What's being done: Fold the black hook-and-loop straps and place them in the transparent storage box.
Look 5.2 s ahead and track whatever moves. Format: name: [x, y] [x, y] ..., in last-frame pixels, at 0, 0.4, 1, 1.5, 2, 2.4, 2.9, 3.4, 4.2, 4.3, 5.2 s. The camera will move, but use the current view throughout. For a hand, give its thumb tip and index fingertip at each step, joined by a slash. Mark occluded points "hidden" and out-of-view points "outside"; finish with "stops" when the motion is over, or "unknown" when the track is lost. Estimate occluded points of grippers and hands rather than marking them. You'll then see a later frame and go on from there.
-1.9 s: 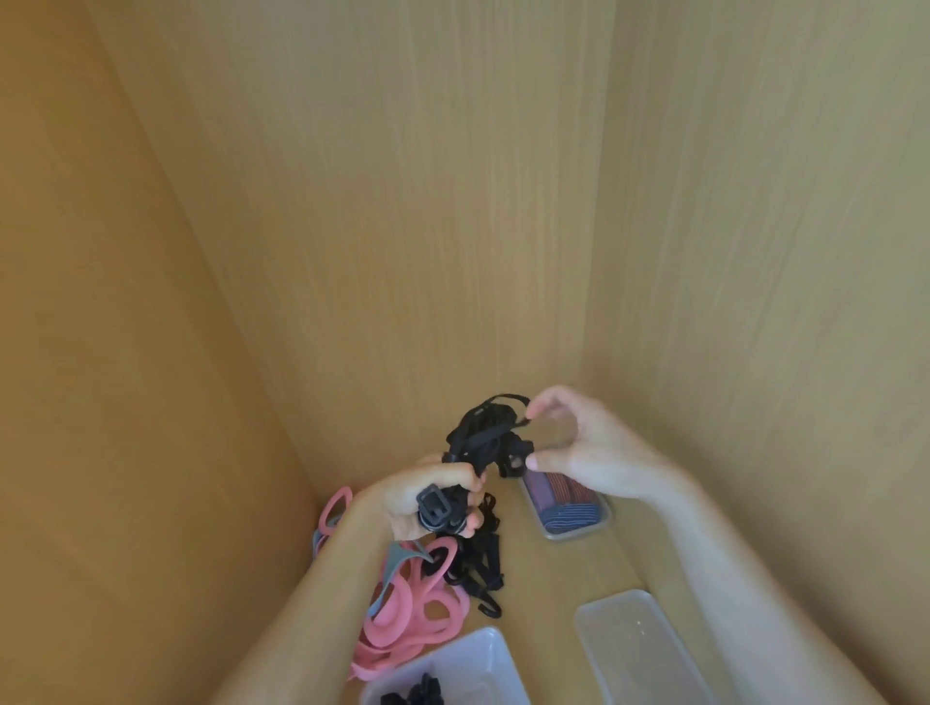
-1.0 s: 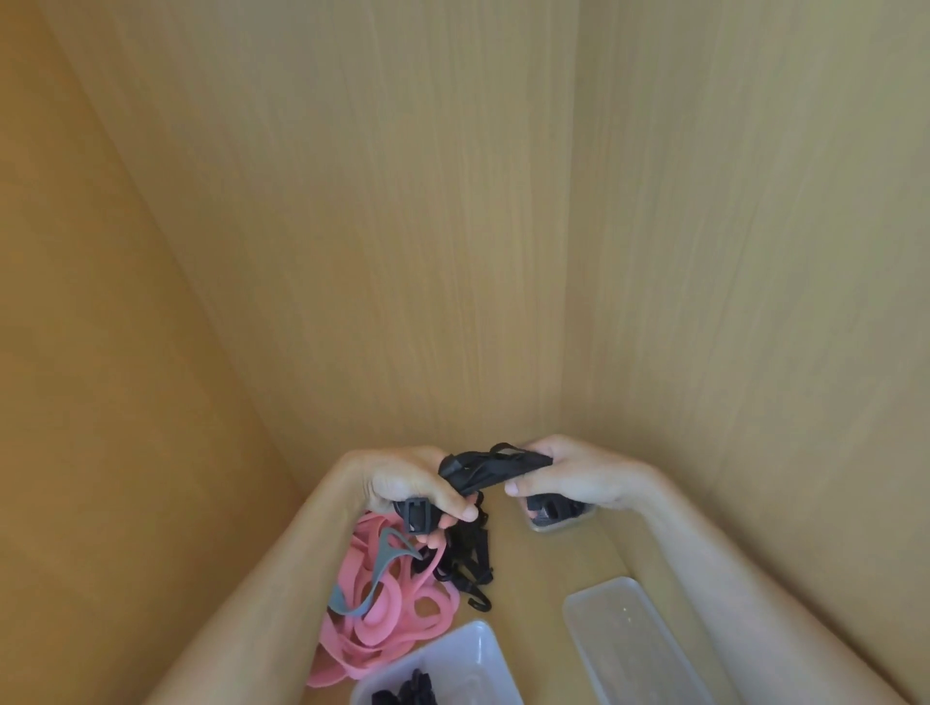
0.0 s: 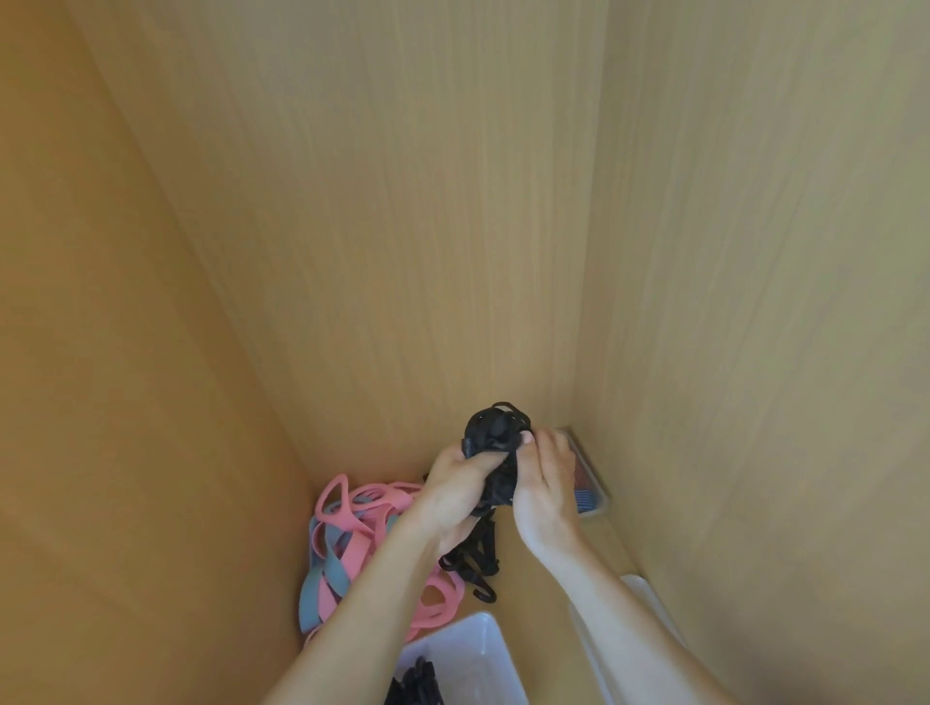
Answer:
black strap bundle with buckles: [496, 448] [487, 454] [468, 576] [464, 626] [460, 650] [462, 658] [461, 663] [473, 673] [483, 669] [483, 667] [490, 676]
small folded black strap: [416, 685] [416, 685] [416, 685] [416, 685] [403, 696] stops
clear plastic lid: [642, 618] [642, 618] [642, 618] [642, 618] [642, 618] [642, 618] [642, 618] [642, 618] [642, 618] [642, 618] [626, 643]
left hand: [514, 449]/[529, 448] [507, 437]/[519, 445] [463, 553]/[488, 553] [465, 622]/[476, 598] outside/[403, 630] outside/[444, 632] outside/[450, 636] outside/[454, 647] outside/[474, 651] [478, 704]/[474, 641] outside/[478, 651]
right hand: [525, 436]/[507, 450] [508, 461]/[502, 436] [458, 621]/[486, 542] [463, 673]/[464, 591] [469, 702]/[467, 612] outside/[472, 619] outside/[467, 620] [494, 693]/[477, 649] [495, 690]/[484, 698] [490, 690]/[481, 703] [597, 686]/[616, 687]

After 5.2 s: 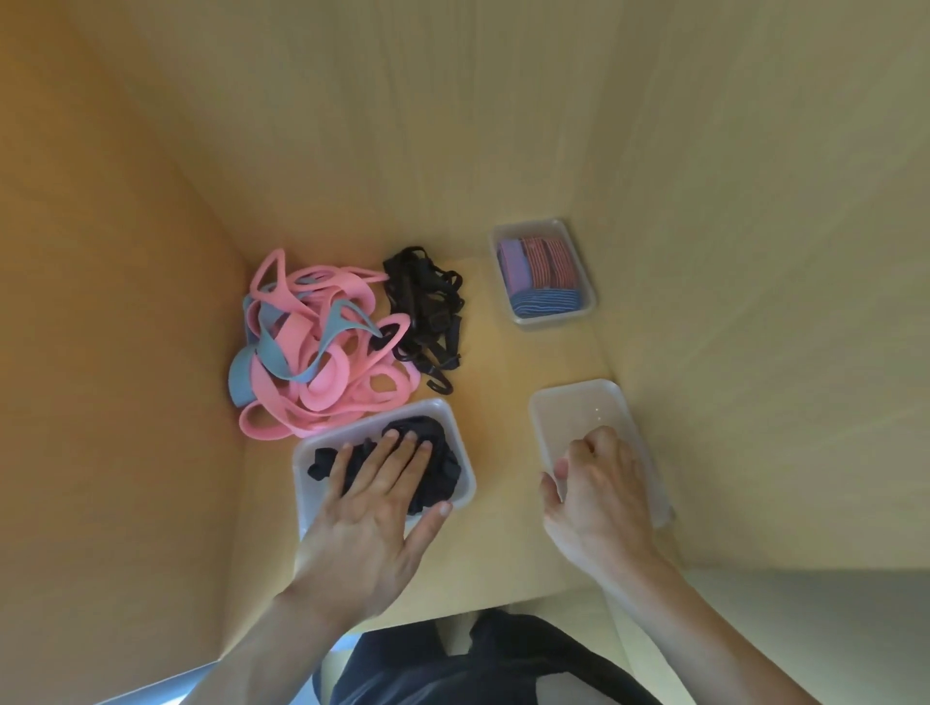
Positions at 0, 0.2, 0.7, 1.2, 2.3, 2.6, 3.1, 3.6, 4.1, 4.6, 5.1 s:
black strap bundle with buckles: [430, 459] [431, 461] [428, 464] [441, 462] [391, 474] stops
clear plastic lid: [596, 443] [597, 444] [541, 427] [523, 438] [392, 436] [365, 471] [383, 470] stops
left hand: [440, 497]/[421, 437] [439, 496]/[421, 442] [437, 499]/[424, 436] [441, 476]/[439, 452] [328, 450]/[328, 458] [302, 451]/[243, 443] [323, 448]/[297, 441] [365, 469]/[312, 423] [371, 472]/[322, 430] [364, 476]/[327, 430] [374, 478]/[335, 422]
right hand: [542, 473]/[561, 475] [541, 466]/[559, 469] [536, 465]/[551, 471] [518, 464]/[538, 482] [462, 396]/[470, 391] [431, 408]/[436, 384] [441, 425]/[438, 399] [455, 421]/[422, 385] [465, 413]/[425, 385] [463, 417]/[425, 387] [408, 435]/[390, 395]

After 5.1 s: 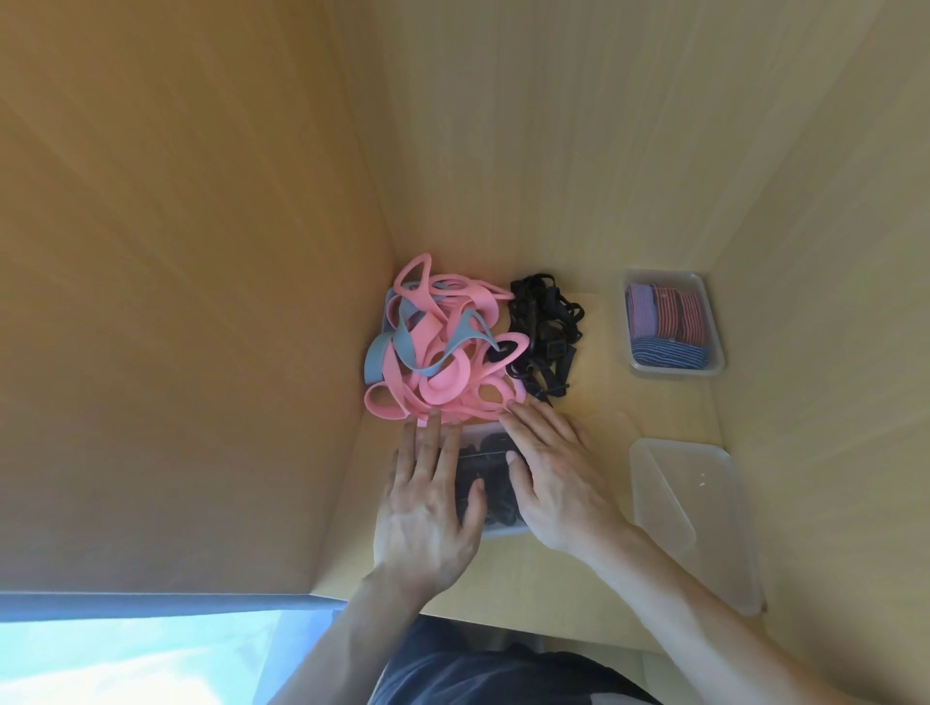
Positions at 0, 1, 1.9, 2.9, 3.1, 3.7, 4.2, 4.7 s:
black strap bundle with buckles: [497, 474] [494, 491] [521, 461] [541, 448] [543, 440] [614, 352] [675, 307] [684, 316]
small folded black strap: [468, 471] [451, 484] [467, 419] [485, 413] [473, 402] [601, 316] [672, 278] [678, 279]
transparent storage box: [485, 481] [475, 481] [488, 451] [507, 436] [508, 420] [613, 338] [684, 298] [683, 301]
clear plastic lid: [485, 475] [478, 469] [497, 426] [519, 404] [511, 393] [616, 329] [688, 291] [689, 293]
left hand: [475, 478]/[450, 419] [441, 451]/[442, 398] [468, 455]/[442, 400] [479, 434]/[465, 376] [458, 401]/[458, 372] [454, 432]/[442, 385] [436, 467]/[443, 412] [433, 496]/[446, 441]
right hand: [514, 449]/[502, 408] [472, 539]/[479, 435] [491, 480]/[499, 405] [514, 461]/[516, 388] [517, 506]/[529, 383] [593, 410]/[604, 342] [648, 353]/[665, 298] [662, 405]/[674, 362]

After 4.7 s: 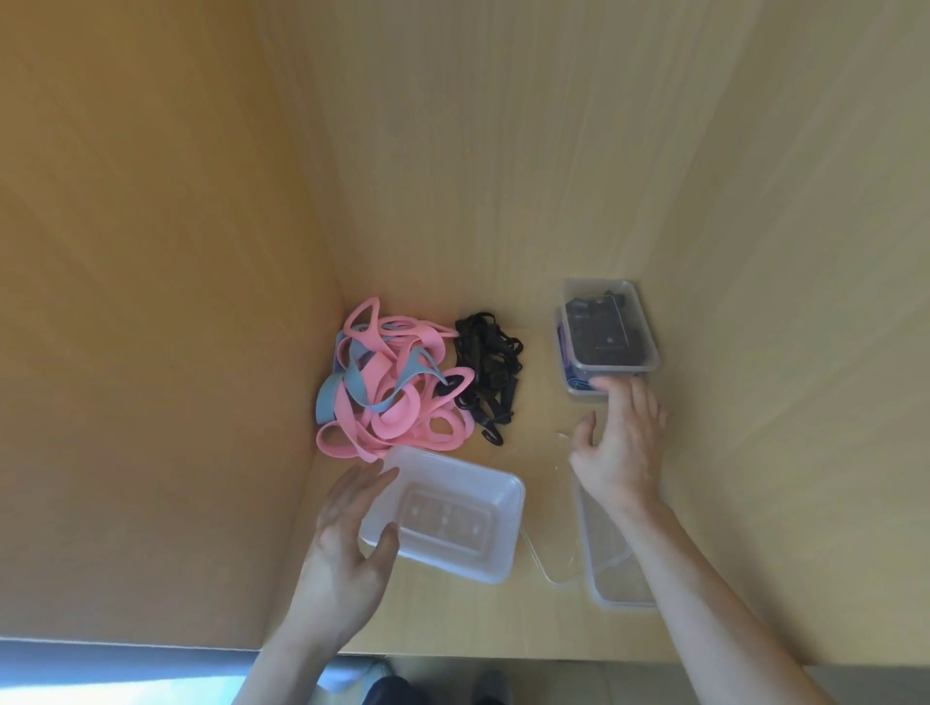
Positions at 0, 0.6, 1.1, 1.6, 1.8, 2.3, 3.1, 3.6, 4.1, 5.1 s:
clear plastic lid: [570, 516] [594, 515] [590, 525] [598, 524] stops
clear plastic lid: [622, 549] [625, 524] [605, 522] [624, 522] stops
black strap with hooks: [491, 374] [491, 374] [491, 374] [468, 376] [464, 376] [478, 325] [516, 198] [547, 154] [559, 148] [658, 5]
left hand: [387, 527]/[398, 470] [380, 561]/[388, 518] [336, 520]/[357, 501] [353, 545]/[361, 511] [352, 552]/[364, 514] [355, 553]/[364, 522] [417, 273]/[426, 222] outside outside [462, 200]/[475, 214]
right hand: [592, 422]/[598, 383] [645, 545]/[640, 510] [637, 547]/[641, 532] [477, 452]/[492, 442] [507, 415]/[505, 426] [578, 296]/[556, 308] outside/[660, 19] outside outside unknown

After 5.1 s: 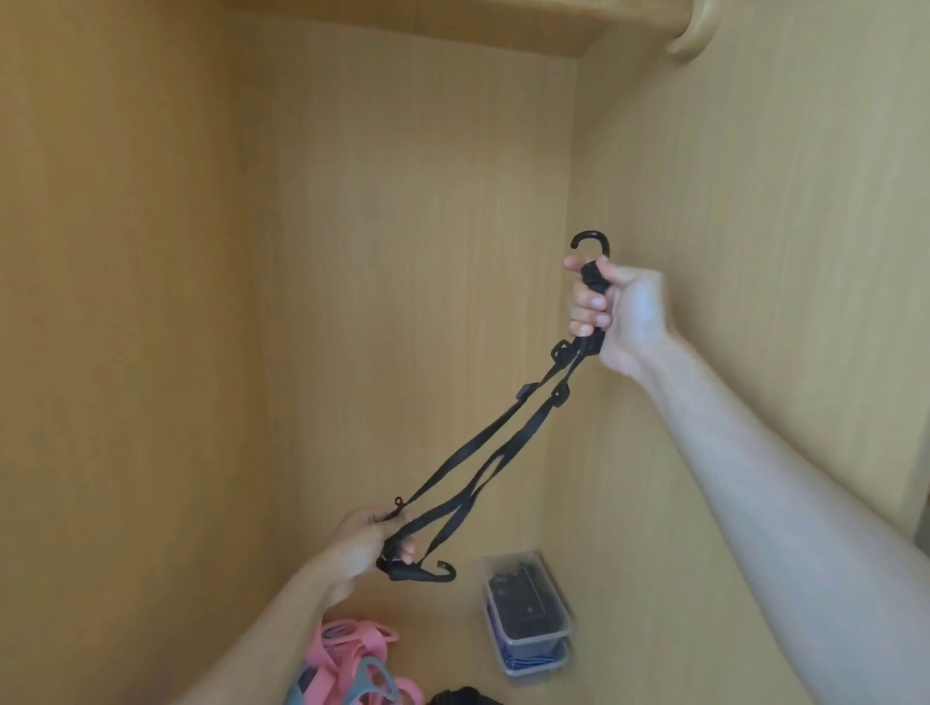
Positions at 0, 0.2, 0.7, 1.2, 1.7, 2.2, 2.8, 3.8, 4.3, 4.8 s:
black strap with hooks: [494, 443] [488, 450] [486, 463] [484, 479] [486, 494] [495, 465] [479, 466] [518, 585] [473, 607] [488, 586]
left hand: [406, 517]/[415, 525] [387, 499]/[392, 515] [363, 537]/[361, 530] [371, 565]/[389, 542] [369, 552]/[387, 543] [389, 588]/[383, 586] [323, 579]/[329, 596] [412, 528]/[429, 513] [460, 491]/[468, 501] [477, 463]/[489, 483]
right hand: [594, 273]/[564, 272] [597, 286]/[575, 299] [594, 317]/[595, 331] [591, 326]/[591, 343] [584, 334]/[586, 352] [620, 278]/[617, 291] [628, 284]/[634, 300] [504, 411]/[491, 407] [477, 502]/[480, 479] [476, 486]/[464, 460]

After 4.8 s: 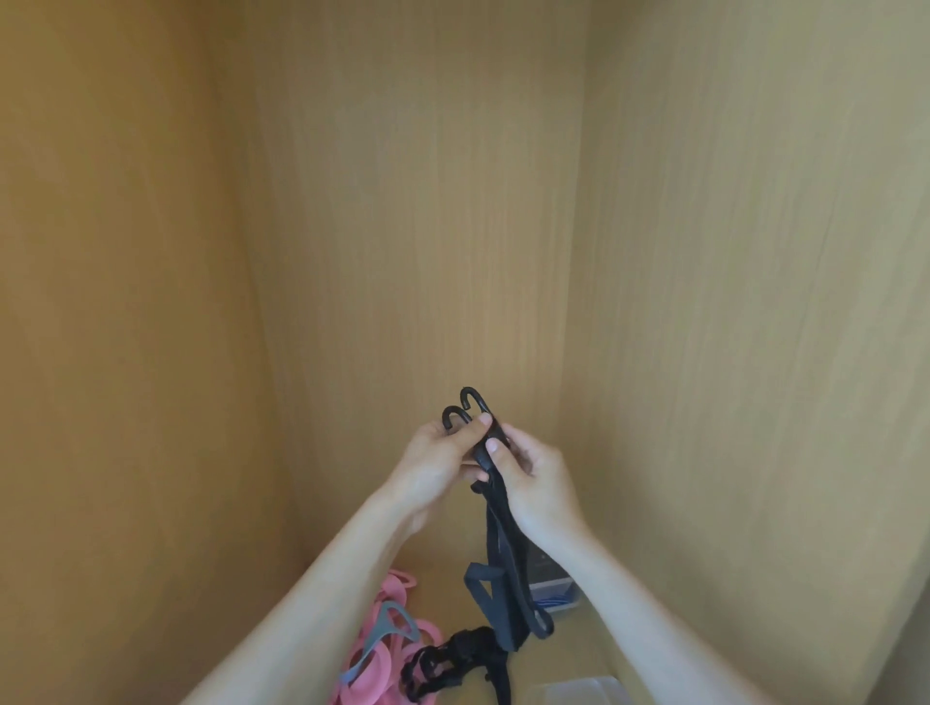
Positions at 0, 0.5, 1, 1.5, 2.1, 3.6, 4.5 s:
black strap with hooks: [503, 538] [497, 550] [471, 506] [472, 524] [507, 520] [522, 574] [475, 599]
left hand: [488, 418]/[501, 438] [474, 411]/[481, 433] [395, 432]/[409, 444] [377, 450]/[389, 461] [434, 478]/[432, 484] [485, 589]/[482, 602] [452, 569]/[449, 590]
right hand: [488, 441]/[475, 414] [464, 495]/[466, 479] [490, 544]/[485, 529] [520, 555]/[509, 587] [590, 548]/[587, 574] [564, 566]/[555, 576] [482, 622]/[505, 653]

